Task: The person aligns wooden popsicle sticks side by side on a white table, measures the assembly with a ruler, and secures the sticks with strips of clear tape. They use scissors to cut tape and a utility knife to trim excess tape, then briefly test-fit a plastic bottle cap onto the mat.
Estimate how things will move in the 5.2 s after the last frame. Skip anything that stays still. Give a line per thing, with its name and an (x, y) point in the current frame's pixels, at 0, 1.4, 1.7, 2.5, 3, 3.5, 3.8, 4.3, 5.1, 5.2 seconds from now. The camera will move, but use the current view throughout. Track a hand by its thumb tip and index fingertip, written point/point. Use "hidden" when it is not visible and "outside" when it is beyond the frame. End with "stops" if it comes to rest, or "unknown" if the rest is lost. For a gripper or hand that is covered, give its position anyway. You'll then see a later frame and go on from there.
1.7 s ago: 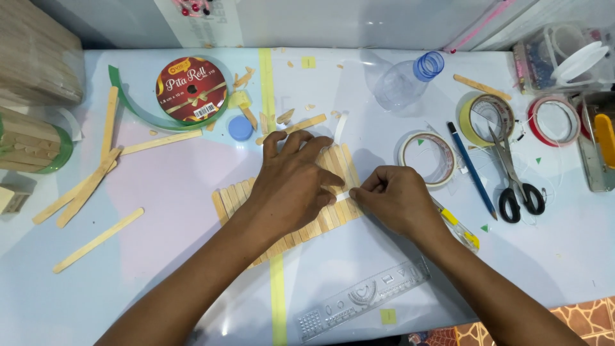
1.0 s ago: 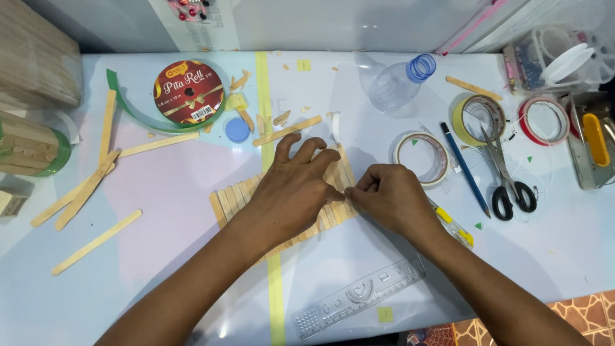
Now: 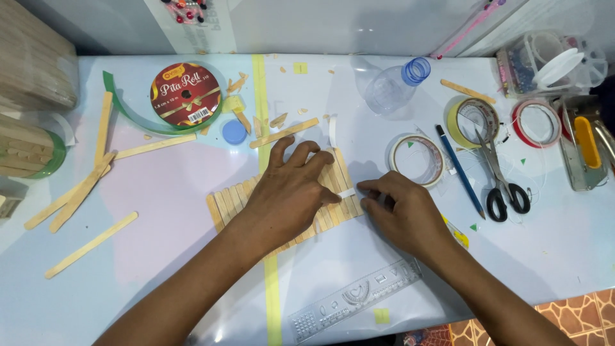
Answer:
right hand: (370, 199)/(362, 184) (368, 183)/(346, 164) (368, 180)/(343, 164) (364, 182)/(340, 152) (363, 186)/(344, 140) (361, 191)/(344, 137) (360, 193)/(344, 138) (359, 194)/(343, 140) stops

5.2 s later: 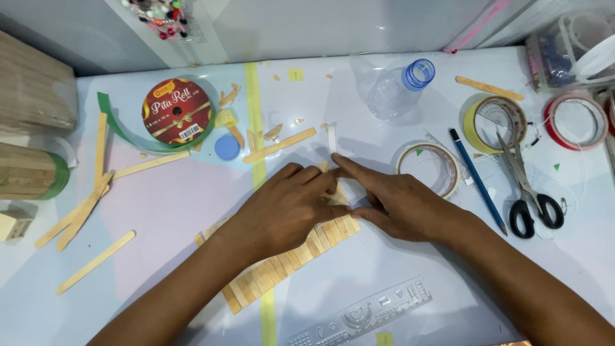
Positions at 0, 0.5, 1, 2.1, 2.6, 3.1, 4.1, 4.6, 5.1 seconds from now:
mat of taped popsicle sticks: (279, 235) (276, 242) (276, 242) (273, 244) (269, 248) (269, 268) (250, 306) (239, 318) (236, 337)
long white tape backing strip: hidden hidden (261, 259) (266, 260) (253, 272) (250, 293) (235, 341) outside outside
left hand: (319, 214)/(342, 213) (324, 214)/(345, 210) (270, 206)/(293, 196) (278, 222)/(281, 178) (271, 212)/(271, 169) (284, 219)/(281, 169) (287, 216)/(290, 178) (284, 213)/(286, 175) (284, 217)/(285, 173)
right hand: (360, 210)/(341, 156) (357, 214)/(339, 158) (357, 226)/(330, 217) (339, 218)/(338, 194) (341, 208)/(342, 220) (345, 205)/(338, 215) (315, 238)/(319, 230) (313, 229)/(313, 224) (321, 221)/(322, 227)

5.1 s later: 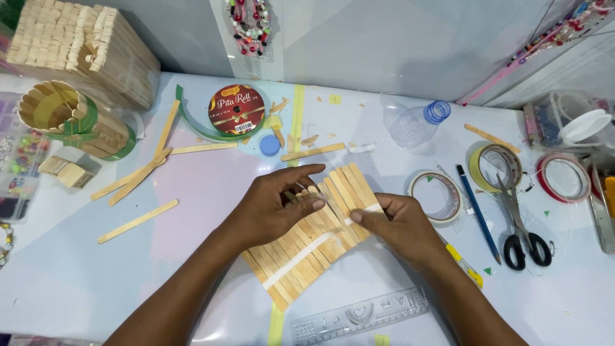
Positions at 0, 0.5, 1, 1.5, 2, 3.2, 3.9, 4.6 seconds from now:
mat of taped popsicle sticks: (309, 235) (327, 226) (368, 232) (321, 223) stops
clear plastic bottle top with blue neck: (419, 125) (419, 125) (419, 125) (419, 125) (434, 131) (377, 176) (366, 197) (386, 221)
long white tape backing strip: (297, 259) (311, 255) (331, 262) (330, 268) stops
left hand: (316, 203)/(322, 168) (303, 234)/(314, 173) (341, 192)/(352, 163) (201, 110)/(199, 92) (191, 131)/(192, 108) (334, 214)/(342, 199) (333, 199)/(338, 199) (362, 206)/(368, 207)
right hand: (348, 210)/(346, 218) (374, 189)/(365, 203) (419, 224)/(415, 240) (446, 198)/(460, 192) (442, 129)/(459, 107) (384, 204)/(395, 182) (374, 226)/(391, 198) (387, 214)/(383, 174)

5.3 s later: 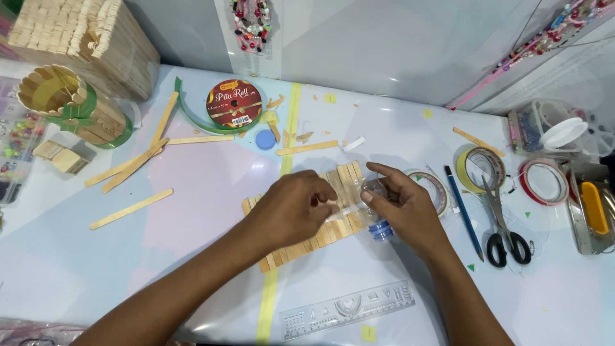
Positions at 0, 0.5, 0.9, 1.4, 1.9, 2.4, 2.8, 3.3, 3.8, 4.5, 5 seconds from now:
clear plastic bottle top with blue neck: (373, 206) (378, 205) (366, 208) (363, 207) (360, 211) (357, 214) (356, 214) (356, 213) (363, 211) (362, 204) (360, 205)
long white tape backing strip: (332, 217) (326, 220) (319, 218) (322, 215) (321, 214) (320, 213) (320, 213) (319, 213) (321, 214) (300, 226) (264, 240)
left hand: (330, 206)/(334, 196) (333, 220)/(336, 208) (321, 224)/(326, 211) (321, 223)/(326, 210) (321, 223)/(325, 210) (321, 220)/(326, 209) (320, 220)/(325, 209) (320, 220)/(325, 209) (319, 222)/(324, 210) (278, 230)/(286, 222) (234, 251)/(238, 241)
right hand: (368, 197)/(370, 167) (371, 196)/(376, 165) (357, 203)/(366, 169) (350, 204)/(363, 170) (347, 208)/(361, 173) (345, 213)/(357, 177) (345, 212)/(357, 177) (346, 211)/(358, 176) (359, 202)/(368, 169) (361, 187)/(356, 172) (361, 190)/(357, 172)

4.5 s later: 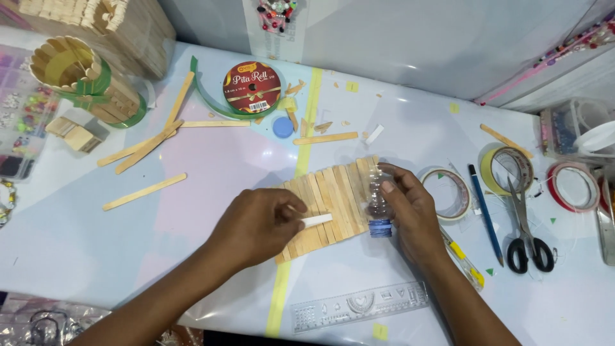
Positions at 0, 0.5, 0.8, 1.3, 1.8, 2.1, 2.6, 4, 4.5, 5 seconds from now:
clear plastic bottle top with blue neck: (381, 200) (378, 201) (379, 200) (379, 200) (395, 195) (418, 173) (430, 136) (420, 129) stops
long white tape backing strip: (316, 220) (278, 233) (258, 238) (209, 242) (188, 198) (190, 199) stops
left hand: (293, 223)/(300, 214) (247, 242)/(250, 231) (219, 249)/(223, 239) (141, 254)/(149, 244) (174, 190)/(177, 187) (241, 175)/(245, 162) (338, 179)/(343, 163) (346, 180)/(348, 131) (354, 180)/(364, 144) (355, 177)/(361, 144)
right hand: (382, 182)/(376, 165) (381, 185)/(376, 166) (383, 184)/(378, 166) (384, 184)/(378, 166) (409, 176)/(395, 163) (424, 157)/(427, 137) (403, 134)/(430, 127) (380, 206)/(379, 204) (379, 174)/(370, 172) (389, 169)/(398, 149)

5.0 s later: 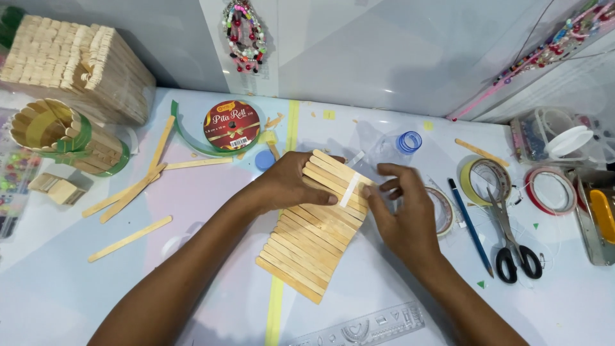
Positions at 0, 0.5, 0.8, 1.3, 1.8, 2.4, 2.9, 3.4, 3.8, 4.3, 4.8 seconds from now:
mat of taped popsicle sticks: (315, 226) (316, 222) (318, 218) (311, 208) stops
yellow utility knife: (446, 268) (446, 268) (446, 268) (446, 268) (427, 245) (366, 204) (360, 202) (360, 201) (363, 199) (359, 201) (357, 201)
left hand: (336, 205)/(341, 171) (335, 201)/(341, 165) (335, 195)/(339, 162) (319, 183)/(317, 164) (320, 182)/(320, 156) (321, 181)/(322, 153) (322, 182)/(321, 153) (323, 184)/(320, 158) stops
right hand: (369, 193)/(375, 173) (361, 202)/(351, 195) (386, 228)/(379, 217) (439, 233)/(437, 232) (424, 260)/(433, 257) (365, 213)/(357, 213) (362, 210)/(354, 210) (364, 208)/(352, 202) (368, 206)/(355, 204) (362, 209)/(351, 203) (361, 208)/(350, 202)

